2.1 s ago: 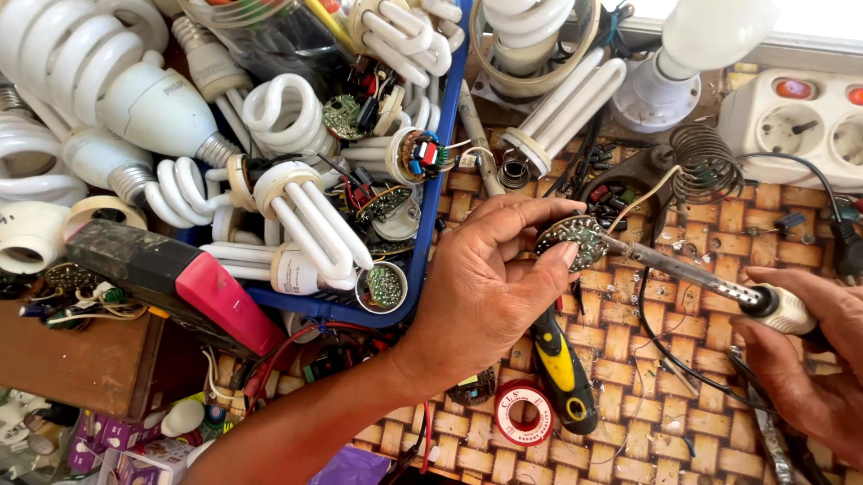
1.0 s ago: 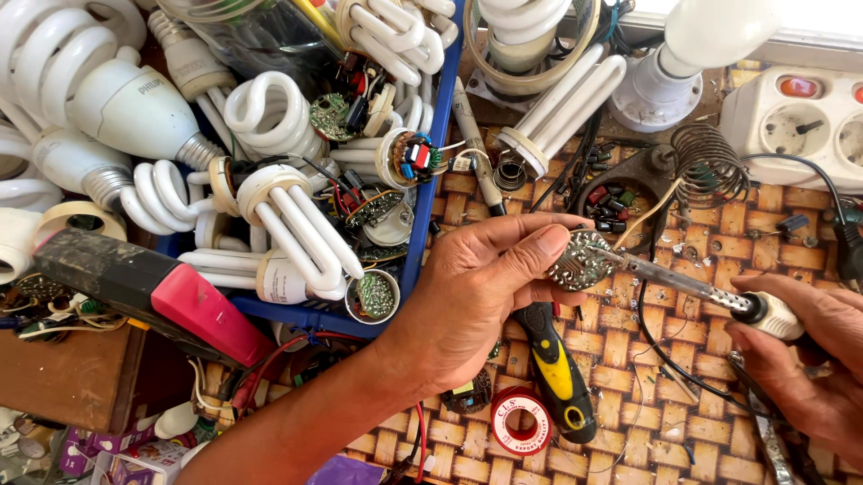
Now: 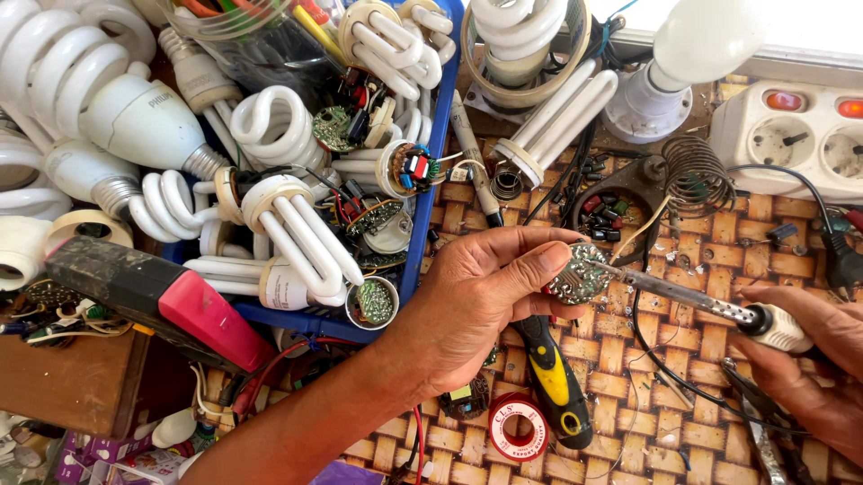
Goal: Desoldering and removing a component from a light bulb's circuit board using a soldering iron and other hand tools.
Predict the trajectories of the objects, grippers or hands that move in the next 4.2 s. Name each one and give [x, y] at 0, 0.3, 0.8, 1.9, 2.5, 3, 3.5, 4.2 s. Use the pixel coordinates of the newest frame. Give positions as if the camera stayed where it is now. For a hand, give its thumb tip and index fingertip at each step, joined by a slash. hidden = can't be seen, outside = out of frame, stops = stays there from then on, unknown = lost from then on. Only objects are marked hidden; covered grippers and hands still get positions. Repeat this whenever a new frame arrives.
left hand: [561, 258]/[585, 244] [561, 259]/[583, 246] [570, 266]/[587, 247] [566, 266]/[572, 247] stops
right hand: [756, 355]/[752, 296] [748, 354]/[750, 295] [742, 351]/[742, 291] [734, 349]/[741, 288] stops

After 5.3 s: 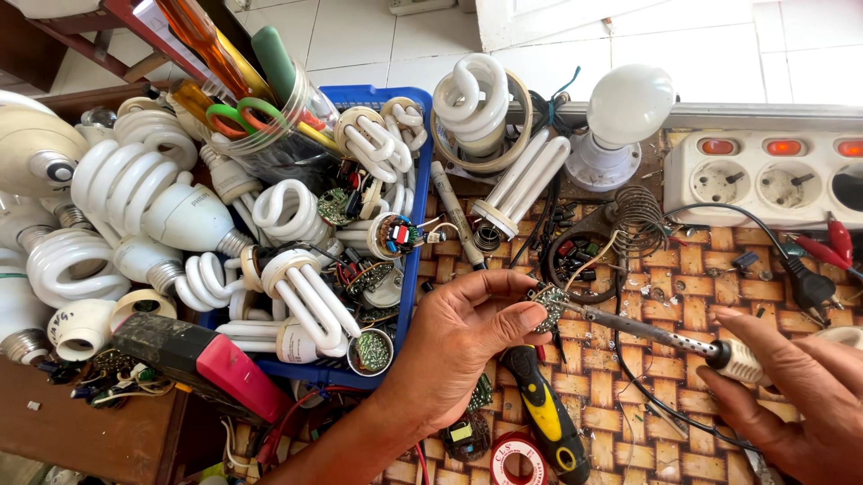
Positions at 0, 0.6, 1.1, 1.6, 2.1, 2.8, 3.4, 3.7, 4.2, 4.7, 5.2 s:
round bulb circuit board with wire: [545, 307] [539, 299] [517, 282] [484, 271] [517, 284] [676, 316] [545, 341] [544, 347] [539, 337] [541, 339] [548, 341]
soldering iron: [732, 358] [789, 344] [705, 374] [630, 317] [862, 345] outside [698, 349] [684, 313] [652, 294] [662, 292] [675, 299]
metal soldering iron stand with spring coil: [608, 238] [608, 238] [608, 238] [608, 238] [608, 238] [608, 238] [608, 238] [608, 238] [608, 238] [628, 250] [646, 258]
left hand: [538, 313]/[533, 286] [523, 300]/[522, 280] [497, 283]/[498, 266] [463, 281]/[460, 260] [498, 289]/[498, 267] [656, 307]/[653, 290] [518, 340]/[521, 316] [521, 345]/[524, 318] [516, 336]/[516, 314] [519, 335]/[521, 317] [526, 334]/[527, 319]
right hand: [712, 369]/[726, 313] [762, 374]/[775, 320] [666, 391]/[687, 353] [595, 329]/[640, 315] [787, 351]/[832, 336] outside [672, 367]/[683, 308] [660, 330]/[684, 270] [593, 328]/[605, 295] [615, 337]/[620, 300] [657, 351]/[638, 315]

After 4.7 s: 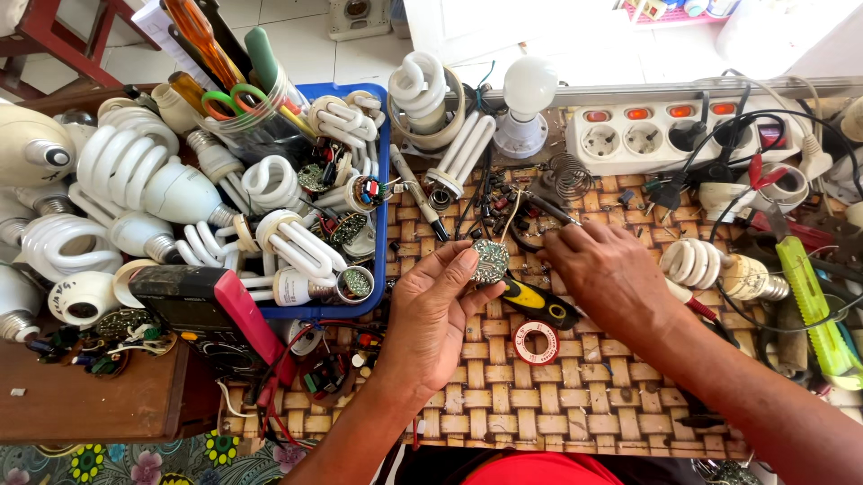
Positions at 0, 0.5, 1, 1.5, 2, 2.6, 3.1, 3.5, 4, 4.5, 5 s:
round bulb circuit board with wire: [488, 261] [494, 263] [492, 262] [494, 261] [464, 277] [484, 284] [526, 294] [527, 312] [533, 314] [535, 308] [550, 294]
red solder wire spool: [535, 342] [535, 342] [535, 342] [535, 342] [476, 317] [458, 301] [445, 288] stops
left hand: [472, 258]/[472, 249] [477, 259]/[477, 251] [476, 258]/[476, 250] [477, 256]/[479, 249] [439, 279]/[445, 260] [462, 284]/[463, 268] [495, 288]/[506, 281] [498, 302]/[510, 293] [505, 312]/[513, 303] [506, 296]/[521, 290] [504, 297]/[521, 291]
right hand: [546, 269]/[546, 241] [576, 275]/[560, 249] [551, 260]/[534, 237] [534, 369]/[522, 310] [466, 338]/[493, 301] [512, 314]/[511, 259] [525, 320]/[540, 265] [529, 336]/[539, 280] [542, 344]/[543, 280] [527, 338]/[534, 273] [557, 326]/[541, 264]

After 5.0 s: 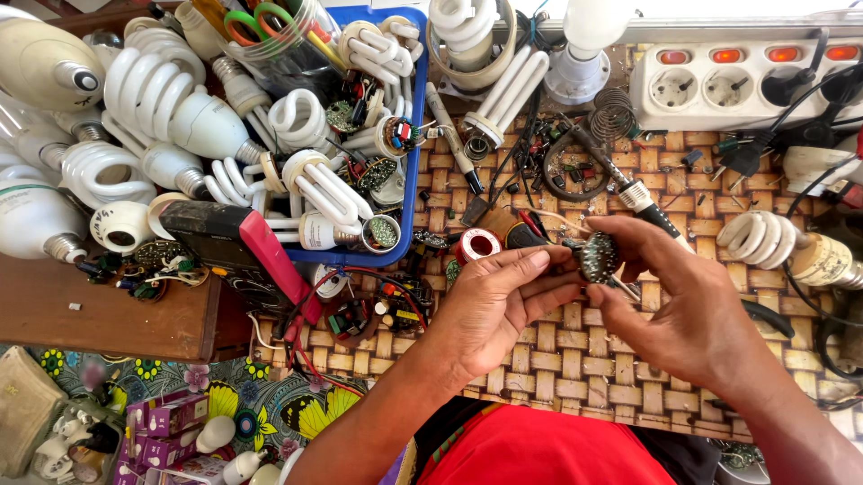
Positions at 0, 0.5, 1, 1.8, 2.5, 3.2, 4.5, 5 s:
round bulb circuit board with wire: [597, 257] [603, 278] [564, 285] [601, 284] [596, 306] [592, 289] [582, 297] [562, 292]
left hand: [544, 257]/[564, 251] [516, 260]/[528, 229] [508, 258]/[519, 244] [523, 274]/[538, 262] [539, 285]/[553, 274] [580, 302]/[566, 263] [590, 319]/[574, 265] [572, 315]/[553, 262]
right hand: [600, 292]/[592, 224] [601, 309]/[604, 244] [561, 314]/[562, 254] [644, 272]/[576, 265] [632, 280]/[566, 291] [626, 285]/[576, 273] [603, 300]/[585, 298] [599, 298]/[580, 290]

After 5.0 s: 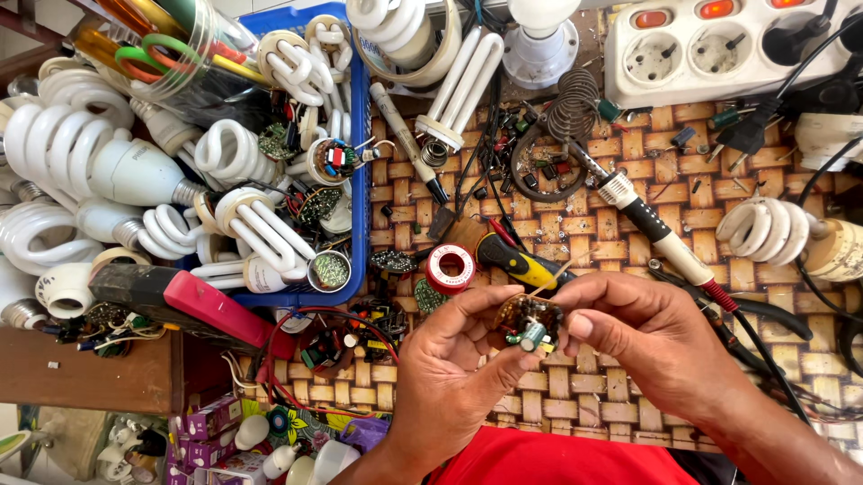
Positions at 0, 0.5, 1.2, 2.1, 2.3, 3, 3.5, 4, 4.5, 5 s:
round bulb circuit board with wire: [530, 323] [538, 319] [537, 315] [484, 326] [497, 339] [513, 328] [506, 334] stops
tiny dark electronic component: hidden hidden hidden hidden hidden [516, 298] [526, 318] [537, 340] [532, 350] [494, 329]
left hand: [535, 357]/[514, 294] [533, 349]/[522, 293] [519, 335]/[524, 287] [474, 356]/[462, 313] [487, 365]/[482, 328] [485, 340]/[493, 312] [474, 343]/[486, 305] [511, 373]/[509, 335] [525, 372]/[522, 355] [488, 342]/[481, 325]
right hand: [573, 324]/[554, 312] [570, 329]/[553, 322] [571, 336]/[562, 326] [541, 318]/[547, 271] [529, 323]/[524, 310] [533, 323]/[529, 301] [507, 312]/[514, 303] [550, 347]/[542, 345] [545, 355]/[534, 349] [542, 297]/[550, 257]

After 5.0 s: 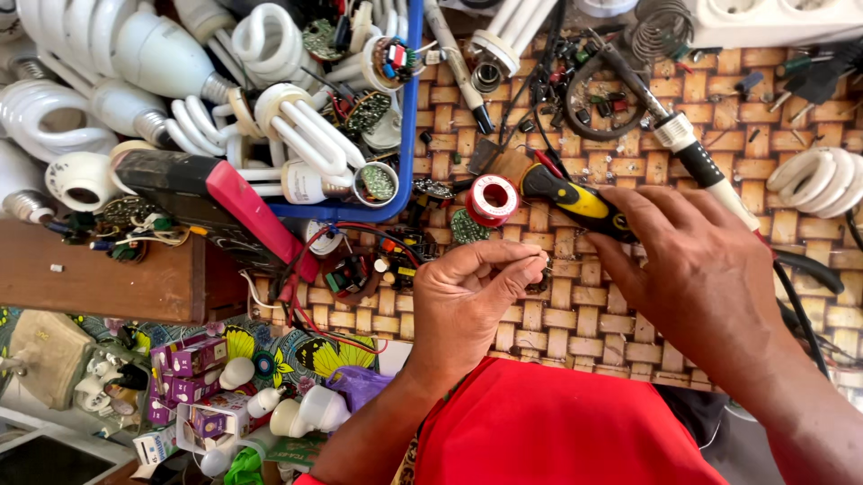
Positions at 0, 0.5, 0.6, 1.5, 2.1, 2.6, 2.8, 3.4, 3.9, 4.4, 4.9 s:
tiny dark electronic component: [545, 256] hidden hidden hidden hidden [484, 250] [485, 257] [520, 262] [541, 269] [544, 271] [551, 278]
left hand: [538, 268]/[532, 252] [514, 253]/[506, 236] [509, 247]/[506, 232] [511, 255]/[510, 244] [487, 252]/[481, 241] [484, 263]/[475, 246] [481, 265]/[475, 251] [517, 272]/[507, 266] [537, 280]/[530, 272] [540, 284]/[536, 273] [545, 288]/[539, 284]
right hand: [591, 231]/[606, 190] [560, 263]/[572, 207] [555, 263]/[563, 208] [551, 236]/[555, 207] [516, 229]/[512, 214] [500, 258]/[489, 251] [497, 261]/[491, 252] [534, 258]/[533, 262] [553, 261]/[548, 269] [560, 273]/[550, 273] [567, 283]/[563, 282]

